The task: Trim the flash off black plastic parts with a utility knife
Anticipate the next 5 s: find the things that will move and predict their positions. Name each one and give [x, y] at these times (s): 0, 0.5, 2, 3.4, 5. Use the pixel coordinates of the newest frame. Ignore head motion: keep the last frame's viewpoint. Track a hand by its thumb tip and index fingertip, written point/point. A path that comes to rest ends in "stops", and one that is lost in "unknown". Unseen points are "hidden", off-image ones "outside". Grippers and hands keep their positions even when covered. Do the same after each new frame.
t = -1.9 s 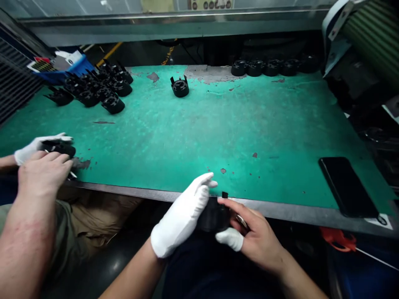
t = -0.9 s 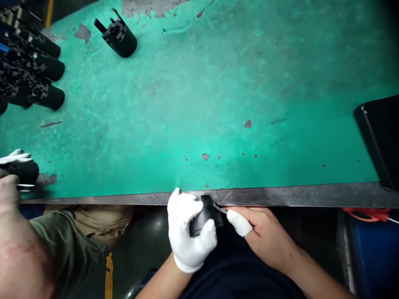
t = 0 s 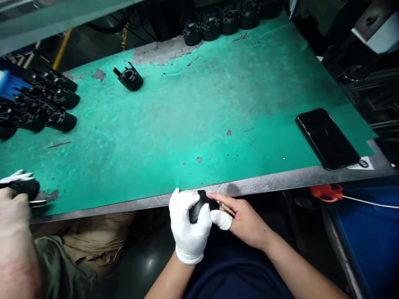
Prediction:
black round plastic part: [202, 208] [204, 209] [196, 205] [195, 206] [183, 214]
utility knife with cream handle: [227, 209] [233, 210] [215, 213] [217, 211] [220, 207]
left hand: [203, 206]/[199, 200] [204, 206]/[201, 200] [208, 210]/[184, 187] [208, 211]/[187, 195] [200, 223]/[178, 203]
right hand: [215, 217]/[211, 203] [216, 218]/[213, 204] [217, 218]/[206, 210] [217, 215]/[206, 208] [215, 210]/[210, 215]

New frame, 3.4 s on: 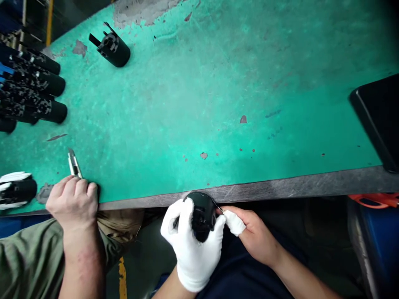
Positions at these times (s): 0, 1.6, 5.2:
black round plastic part: [199, 215] [193, 222] [99, 77]
utility knife with cream handle: [226, 214] [229, 212] [237, 174]
left hand: [215, 214]/[190, 200] [206, 231]/[179, 214] [204, 182]/[174, 134]
right hand: [226, 219]/[213, 209] [224, 217]/[218, 219] [229, 180]/[229, 160]

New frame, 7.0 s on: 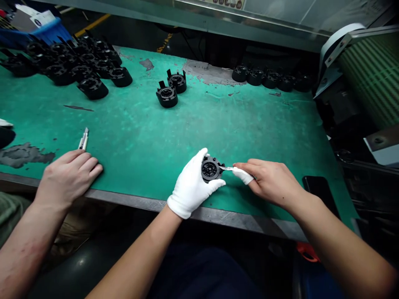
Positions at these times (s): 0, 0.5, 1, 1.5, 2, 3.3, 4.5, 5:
black round plastic part: [211, 170] [213, 175] [191, 178] [192, 176] [201, 194] [204, 194] [201, 191] [202, 192]
utility knife with cream handle: [236, 170] [267, 153] [221, 183] [220, 181] [224, 196] [225, 204] [221, 194] [217, 193]
left hand: [225, 183]/[207, 149] [219, 187]/[214, 152] [203, 193]/[187, 155] [201, 187]/[188, 155] [208, 206]/[206, 171] [219, 210]/[207, 171] [220, 204]/[198, 166] [218, 202]/[200, 168]
right hand: [246, 174]/[233, 167] [269, 158]/[261, 152] [230, 189]/[219, 180] [237, 182]/[225, 172] [232, 202]/[220, 195] [234, 213]/[224, 198] [230, 200]/[218, 190] [232, 199]/[217, 188]

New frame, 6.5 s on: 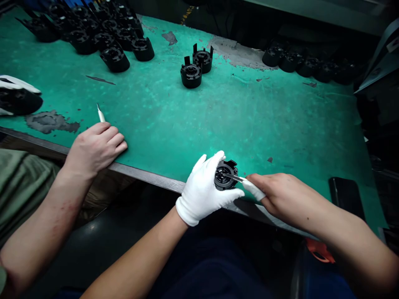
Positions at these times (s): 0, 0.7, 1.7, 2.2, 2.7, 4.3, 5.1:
black round plastic part: [225, 175] [224, 176] [225, 175] [224, 176] [225, 179] [221, 177] [220, 181]
utility knife with cream handle: [246, 181] [248, 177] [248, 182] [243, 189] [249, 171] [329, 149] [335, 149]
left hand: [242, 194]/[225, 154] [242, 193]/[226, 151] [243, 193]/[227, 153] [245, 193]/[226, 156] [237, 215]/[211, 175] [235, 192]/[225, 162] [240, 201]/[221, 166]
right hand: [260, 191]/[250, 192] [257, 182]/[245, 176] [260, 189]/[245, 183] [255, 199]/[239, 190] [254, 184]/[241, 169] [330, 159]/[279, 148] [360, 155]/[286, 141]

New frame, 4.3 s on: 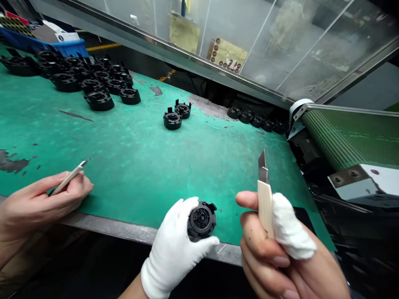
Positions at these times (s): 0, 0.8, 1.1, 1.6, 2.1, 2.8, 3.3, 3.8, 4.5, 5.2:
black round plastic part: [201, 220] [200, 226] [201, 231] [204, 232] [199, 225] [205, 225] [201, 227] [205, 221] [204, 221] [209, 225]
utility knife with cream handle: [265, 202] [267, 203] hidden hidden hidden [227, 242] [230, 233] [232, 225] [226, 235] [226, 228]
left hand: [215, 236]/[204, 203] [221, 247]/[201, 208] [225, 258]/[201, 220] [227, 264]/[200, 223] [225, 256]/[205, 219] [224, 248]/[204, 207] [218, 244]/[197, 222] [213, 253]/[189, 201] [220, 243]/[203, 203] [224, 240]/[210, 211]
right hand: [266, 209]/[239, 199] [278, 207]/[243, 194] unknown

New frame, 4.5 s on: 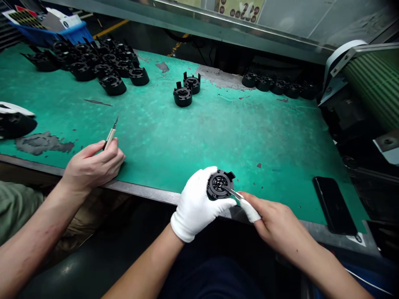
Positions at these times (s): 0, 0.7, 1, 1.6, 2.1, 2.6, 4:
black round plastic part: [219, 185] [224, 188] [225, 188] [226, 189] [224, 191] [222, 194] [224, 198]
utility knife with cream handle: [242, 199] [241, 193] [241, 193] [244, 192] [246, 201] [248, 209] [245, 206]
left hand: [235, 203]/[218, 171] [239, 200]/[225, 176] stops
right hand: [255, 211]/[237, 195] [251, 200]/[241, 187] [254, 202]/[242, 188] [252, 197]/[242, 187] unknown

